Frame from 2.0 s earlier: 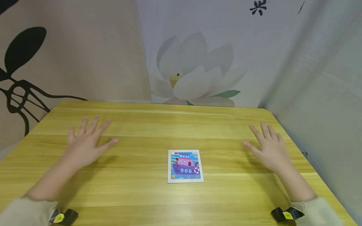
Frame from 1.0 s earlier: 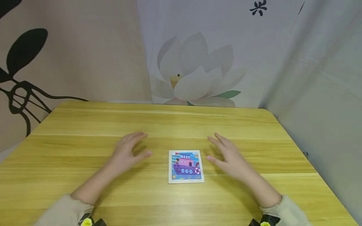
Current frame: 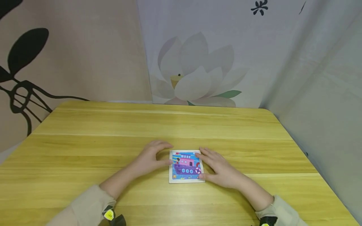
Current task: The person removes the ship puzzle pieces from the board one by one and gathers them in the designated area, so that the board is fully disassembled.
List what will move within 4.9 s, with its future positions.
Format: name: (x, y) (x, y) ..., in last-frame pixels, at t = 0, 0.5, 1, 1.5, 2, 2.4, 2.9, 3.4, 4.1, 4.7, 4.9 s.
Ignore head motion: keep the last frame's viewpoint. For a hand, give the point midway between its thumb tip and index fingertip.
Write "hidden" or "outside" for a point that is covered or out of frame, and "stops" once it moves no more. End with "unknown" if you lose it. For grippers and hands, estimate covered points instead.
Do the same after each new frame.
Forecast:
blue striped corner puzzle piece with red patch: (177, 157) (177, 157) (177, 157) (177, 157) (177, 157) (177, 157) (177, 156) (177, 155) (165, 153) (148, 152) (143, 153)
left hand: (170, 154) (174, 158) (174, 158) (174, 159) (174, 158) (174, 158) (175, 157) (173, 152) (162, 149) (145, 148) (140, 148)

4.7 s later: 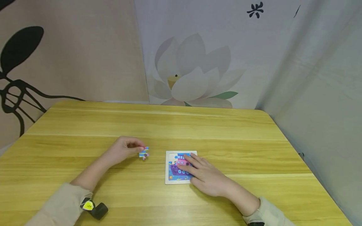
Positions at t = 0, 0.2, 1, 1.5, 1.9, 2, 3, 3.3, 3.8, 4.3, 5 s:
blue striped corner puzzle piece with red patch: (144, 153) (139, 154) (123, 153) stops
left hand: (141, 149) (136, 149) (121, 149) (121, 151) (121, 152) (120, 152) (125, 146) (135, 148) (151, 151) (165, 154) (174, 158)

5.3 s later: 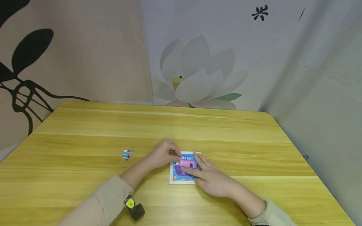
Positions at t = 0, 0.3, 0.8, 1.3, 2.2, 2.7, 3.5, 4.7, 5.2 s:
blue puzzle piece with cabin windows: (186, 158) (186, 158) (186, 158) (187, 157) (187, 157) (188, 156) (176, 152) (146, 151) (144, 153)
left hand: (178, 159) (178, 159) (180, 157) (181, 158) (181, 156) (182, 155) (171, 150) (140, 149) (139, 151)

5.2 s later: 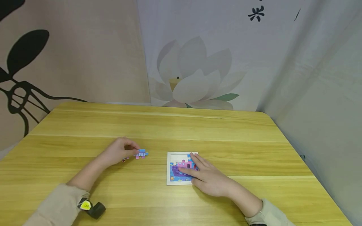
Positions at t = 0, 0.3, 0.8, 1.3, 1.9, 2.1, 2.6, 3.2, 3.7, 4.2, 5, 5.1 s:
left hand: (136, 152) (136, 152) (136, 153) (137, 152) (141, 149) (144, 149) (152, 151) (173, 157) (183, 160) (186, 162) (187, 160) (188, 158)

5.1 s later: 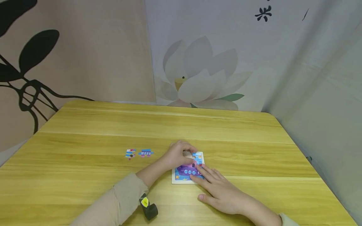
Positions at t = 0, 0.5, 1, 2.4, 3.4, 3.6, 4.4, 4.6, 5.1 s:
light blue corner puzzle piece with orange fish: (198, 158) (198, 157) (197, 156) (167, 150) (162, 153) (162, 153) (162, 154) (162, 154) hidden
left hand: (193, 157) (193, 155) (192, 153) (164, 147) (161, 150) (160, 151) (160, 151) (161, 150) (168, 153)

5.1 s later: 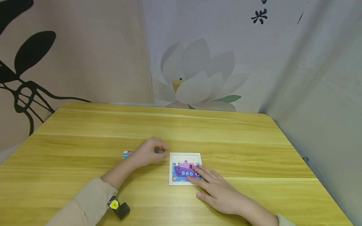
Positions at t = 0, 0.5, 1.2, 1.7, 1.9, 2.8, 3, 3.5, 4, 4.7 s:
purple ship bow puzzle piece: (177, 168) (177, 168) (177, 168) (178, 168) (178, 168) (177, 167) (178, 166) (178, 163) (163, 165) (138, 167)
left hand: (166, 154) (173, 164) (175, 166) (175, 167) (175, 168) (176, 167) (175, 164) (174, 160) (161, 163) (137, 165)

